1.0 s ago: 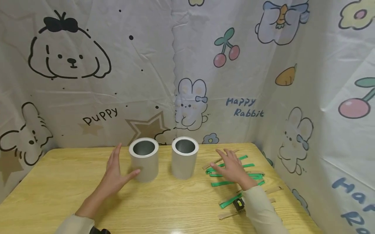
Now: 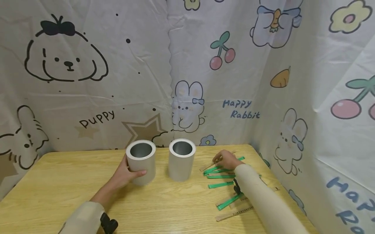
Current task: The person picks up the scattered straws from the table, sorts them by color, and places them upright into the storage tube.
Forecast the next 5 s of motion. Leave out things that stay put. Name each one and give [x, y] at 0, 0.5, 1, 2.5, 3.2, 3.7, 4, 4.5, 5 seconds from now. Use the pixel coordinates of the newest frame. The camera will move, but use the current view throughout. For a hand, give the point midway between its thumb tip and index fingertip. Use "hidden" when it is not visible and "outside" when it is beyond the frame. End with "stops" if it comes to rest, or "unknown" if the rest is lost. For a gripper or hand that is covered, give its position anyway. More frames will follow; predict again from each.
brown paper-wrapped straw: [217, 161] [214, 155] [193, 111] [131, 147] stops
brown paper-wrapped straw: [227, 174] hidden hidden [232, 174] [228, 160] [178, 109] [146, 122] [131, 145] [131, 145]
right hand: [213, 162] [212, 155] [191, 110] [223, 166] [224, 158] [178, 112] [147, 124] [179, 144] [229, 183]

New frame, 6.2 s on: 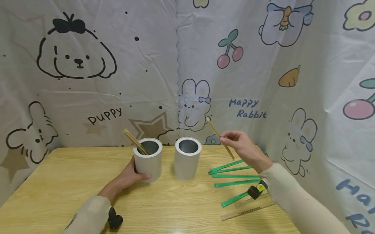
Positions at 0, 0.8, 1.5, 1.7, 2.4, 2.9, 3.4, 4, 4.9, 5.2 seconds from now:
brown paper-wrapped straw: [221, 138] [150, 130] [138, 141] [138, 141] [138, 141] [138, 141] hidden hidden hidden hidden
brown paper-wrapped straw: [256, 198] [256, 198] [256, 198] [256, 198] [257, 198] [229, 158] [160, 117] [137, 141] stops
right hand: [217, 140] [153, 128] [227, 174] [238, 183] [248, 197] [223, 154] [163, 110] [171, 139] [240, 199] [244, 206]

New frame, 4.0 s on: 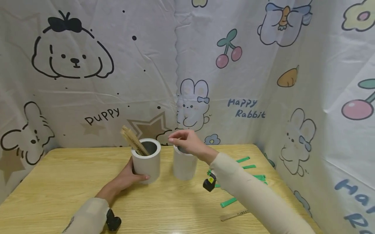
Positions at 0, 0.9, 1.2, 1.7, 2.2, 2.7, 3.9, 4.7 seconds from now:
brown paper-wrapped straw: [243, 213] [243, 213] [250, 210] [243, 191] [178, 114] [148, 127] [136, 142] [136, 142]
right hand: [170, 140] [239, 200] [243, 207] [236, 187] [177, 118] [148, 127] [181, 147] [199, 154]

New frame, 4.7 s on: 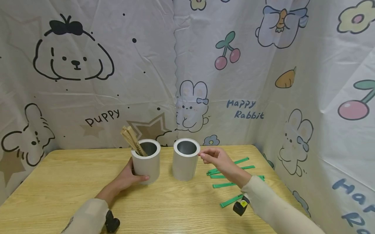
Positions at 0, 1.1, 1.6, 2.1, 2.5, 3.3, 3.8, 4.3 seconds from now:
green paper-wrapped straw: [237, 162] [237, 162] [237, 162] [237, 162] [237, 162] [237, 162] [237, 162] [229, 167]
left hand: [145, 163] [138, 166] [134, 169] [138, 173] [151, 178] [171, 166] [179, 162] [180, 161]
right hand: [198, 154] [205, 160] [209, 163] [213, 165] [217, 168] [229, 165] [229, 161] [225, 163]

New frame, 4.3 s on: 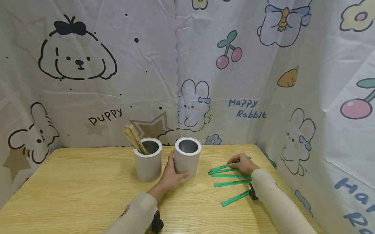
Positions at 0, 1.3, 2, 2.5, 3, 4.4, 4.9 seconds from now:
green paper-wrapped straw: [230, 165] [191, 124] [180, 140] stops
green paper-wrapped straw: [231, 170] [231, 170] [231, 170] [232, 170] [226, 149] [189, 139] [189, 139]
right hand: [227, 163] [192, 125] [230, 161] [232, 168] [225, 150] [229, 164] [235, 174]

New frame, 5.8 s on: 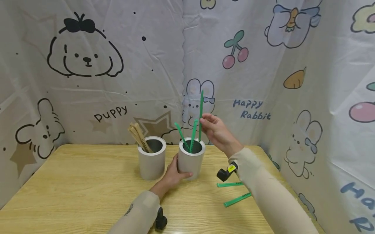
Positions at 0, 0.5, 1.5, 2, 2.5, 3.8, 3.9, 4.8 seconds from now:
green paper-wrapped straw: [201, 117] [182, 141] stops
green paper-wrapped straw: [238, 184] [238, 184] [241, 179] [222, 120] [186, 140] stops
green paper-wrapped straw: [245, 196] [245, 196] [245, 196] [245, 196] [245, 196] [248, 194] [249, 194] [213, 129]
right hand: [200, 121] [210, 142] [234, 175] [218, 121] [196, 132] [241, 192] [241, 193] [212, 127]

